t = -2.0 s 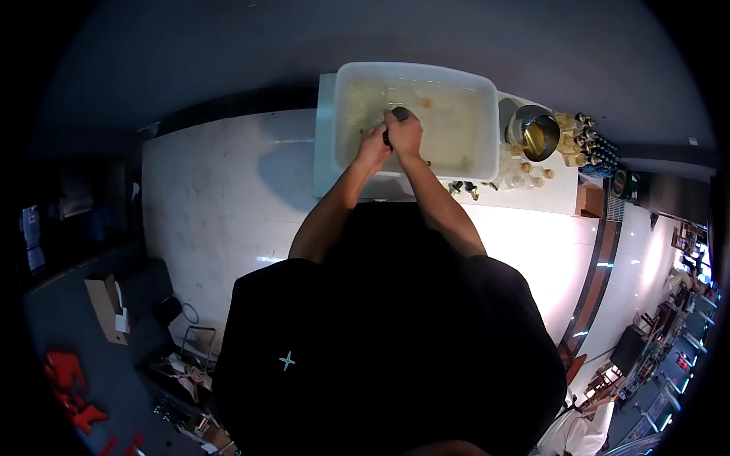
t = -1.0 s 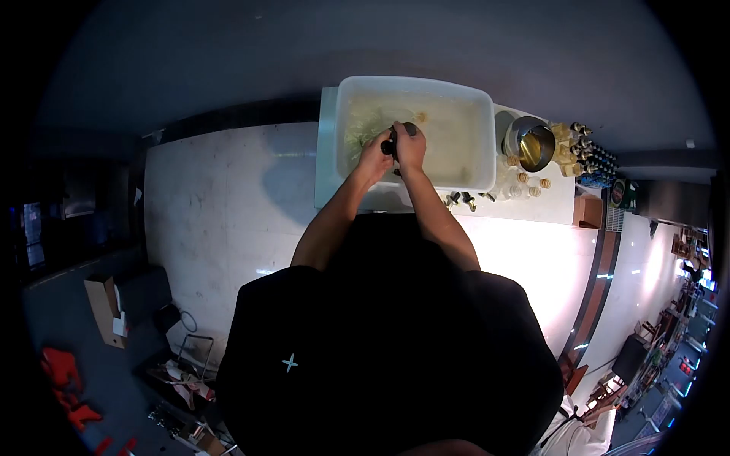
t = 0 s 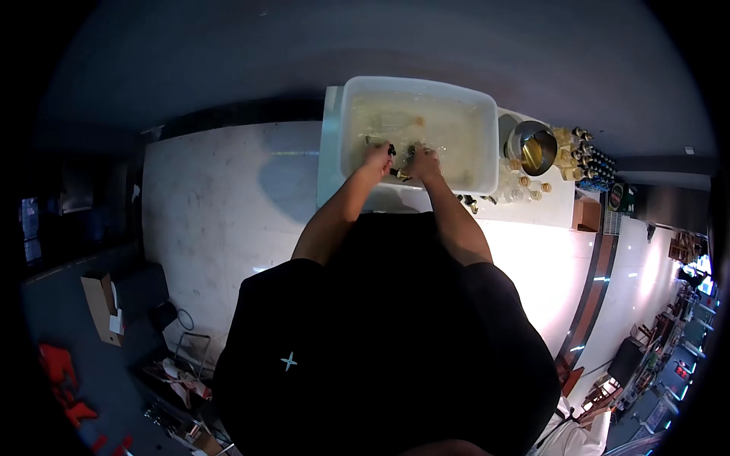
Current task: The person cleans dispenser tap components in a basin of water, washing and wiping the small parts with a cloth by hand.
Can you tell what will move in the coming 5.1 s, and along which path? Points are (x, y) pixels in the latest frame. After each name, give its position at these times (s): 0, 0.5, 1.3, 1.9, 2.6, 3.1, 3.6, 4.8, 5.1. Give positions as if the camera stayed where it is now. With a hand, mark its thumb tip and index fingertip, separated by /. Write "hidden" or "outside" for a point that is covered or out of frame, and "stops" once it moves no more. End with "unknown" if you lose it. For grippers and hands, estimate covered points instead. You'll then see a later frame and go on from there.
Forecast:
dark gray cleaning cloth: (413, 154) (408, 142) (400, 127) (397, 130) (392, 123) (393, 129) (412, 155) (407, 137) (388, 135)
right hand: (409, 168)/(419, 147) (401, 135)/(403, 134) (393, 124)/(399, 126) (394, 125)/(398, 116) (377, 118)/(380, 130) (387, 113)/(385, 132) (406, 164)/(417, 150) (404, 124)/(405, 123) (376, 139)/(385, 130)

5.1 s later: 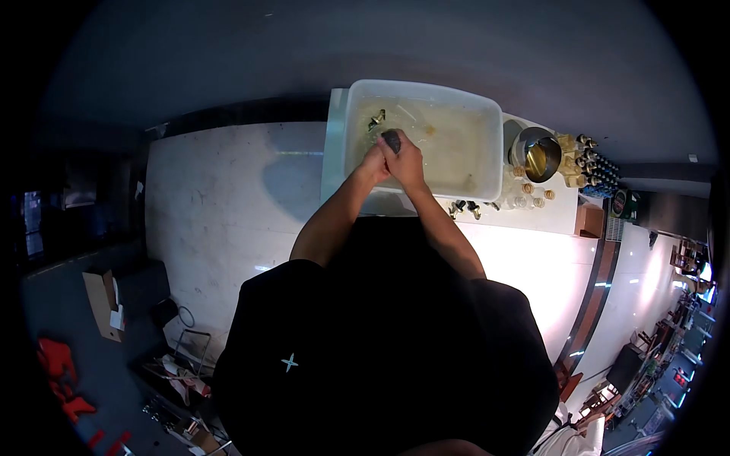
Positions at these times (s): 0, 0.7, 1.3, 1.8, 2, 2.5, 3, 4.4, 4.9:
dark gray cleaning cloth: (392, 140) (402, 138) (418, 157) (407, 147) (403, 150) (401, 153) (410, 153) (413, 155) (426, 146)
left hand: (389, 136)/(396, 144) (398, 140)/(396, 155) (396, 131)/(392, 155) (386, 134)/(392, 141) (383, 134)/(388, 137) (391, 136)/(407, 142) (386, 136)/(406, 139) (405, 143)/(407, 144) (394, 141)/(396, 139)
right hand: (380, 144)/(389, 135) (395, 130)/(400, 132) (414, 162)/(423, 152) (405, 139)/(397, 141) (398, 145)/(401, 138) (396, 151)/(401, 141) (402, 147)/(407, 139) (404, 153)/(411, 141) (423, 149)/(431, 132)

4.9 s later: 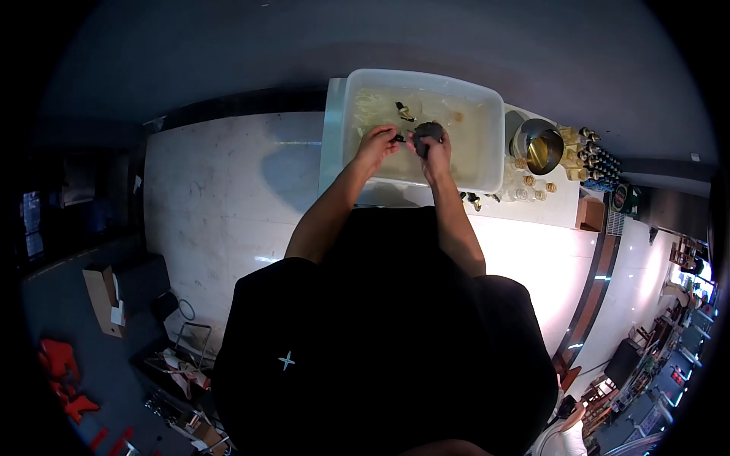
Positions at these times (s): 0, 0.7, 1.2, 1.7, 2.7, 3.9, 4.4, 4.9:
dark gray cleaning cloth: (425, 137) (399, 139) (424, 138) (418, 136) (398, 141) (408, 154) (409, 145) (406, 135)
small black dispenser tap part: (398, 138) (391, 139) (403, 136) (400, 132) (388, 127) (387, 131) (387, 129) (395, 135)
left hand: (393, 131)/(395, 129) (400, 149)/(402, 137) (396, 131)/(401, 127) (393, 128)/(400, 122) (379, 123)/(383, 117) (379, 124)/(382, 121) (379, 123)/(383, 120) (395, 132)/(399, 131)
right hand: (423, 140)/(431, 122) (402, 120)/(401, 124) (432, 119)/(428, 131) (419, 128)/(425, 129) (414, 135)/(416, 134) (414, 151)/(420, 141) (428, 152)/(433, 146) (407, 137)/(413, 134)

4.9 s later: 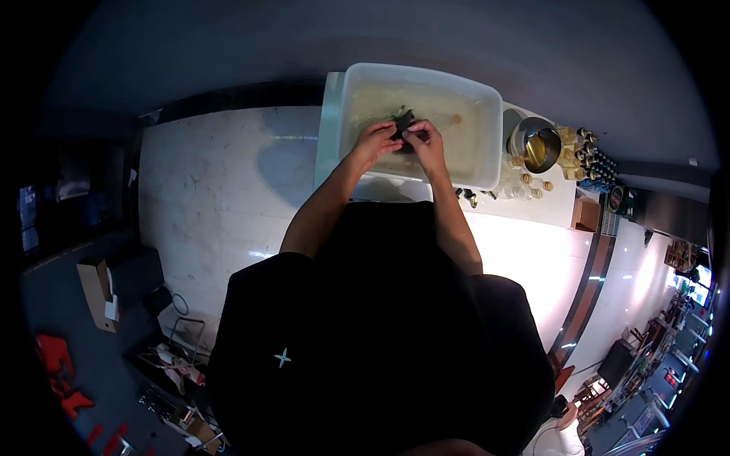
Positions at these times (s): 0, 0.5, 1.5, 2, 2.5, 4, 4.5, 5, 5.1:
dark gray cleaning cloth: (404, 130) (399, 134) (401, 144) (392, 144) (395, 140) (406, 165) stops
left hand: (393, 127)/(396, 126) (391, 128)/(393, 124) (394, 131)/(396, 138) (390, 137)/(387, 145) (392, 126)/(390, 136) (405, 131)/(402, 126) (403, 147)/(404, 138) (409, 132)/(407, 128) (406, 127)/(405, 122)
right hand: (405, 132)/(410, 129) (399, 141)/(405, 128) (401, 137)/(411, 137) (394, 146)/(402, 141) (397, 132)/(403, 137) (405, 129)/(401, 138) (399, 133)/(387, 138) (407, 124)/(394, 128) (408, 121)/(394, 128)

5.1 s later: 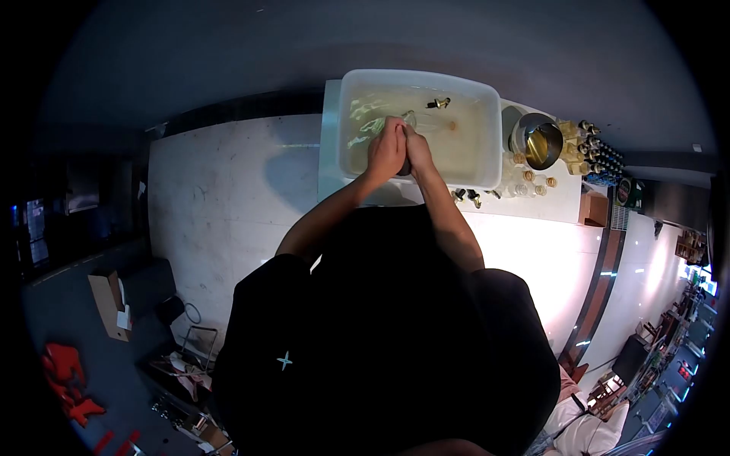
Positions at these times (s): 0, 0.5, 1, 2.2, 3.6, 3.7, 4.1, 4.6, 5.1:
dark gray cleaning cloth: (405, 166) (403, 163) (404, 172) (403, 166) (403, 164) (403, 161) (392, 133) (418, 150) (412, 162)
left hand: (402, 130)/(401, 125) (403, 124)/(401, 120) (412, 142)/(413, 130) (406, 128)/(403, 126) (405, 125)/(402, 125) (400, 121)/(400, 124) (395, 141)/(394, 147) (380, 123)/(386, 125) (382, 127)/(391, 125)
right hand: (405, 124)/(393, 132) (409, 124)/(395, 134) (407, 132)/(390, 136) (406, 127)/(410, 141) (404, 122)/(394, 136) (405, 121)/(403, 137) (389, 142)/(404, 146) (431, 119)/(426, 130) (417, 163)/(426, 149)

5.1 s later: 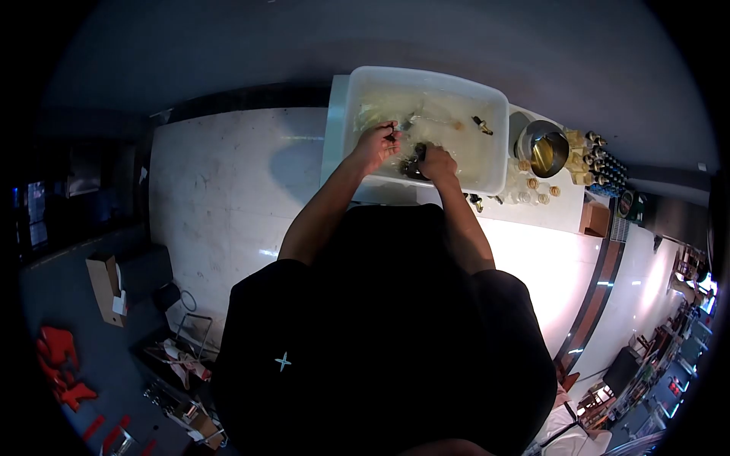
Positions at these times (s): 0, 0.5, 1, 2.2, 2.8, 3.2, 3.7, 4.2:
dark gray cleaning cloth: (416, 162) (414, 161) (412, 163) (422, 152) (440, 151) (450, 166) (440, 165) (439, 158)
left hand: (388, 125)/(397, 124) (379, 159)/(381, 154) (384, 156)/(384, 149) (393, 151)/(393, 147) (425, 135)/(433, 148) (440, 148)/(445, 163) (432, 147)/(435, 150) (429, 149)/(431, 149)
right hand: (421, 163)/(431, 150) (416, 159)/(426, 152) (410, 161)/(417, 152) (433, 142)/(431, 143) (448, 154)/(444, 154) (454, 170)/(450, 160) (443, 164)/(443, 160) (443, 149)/(442, 148)

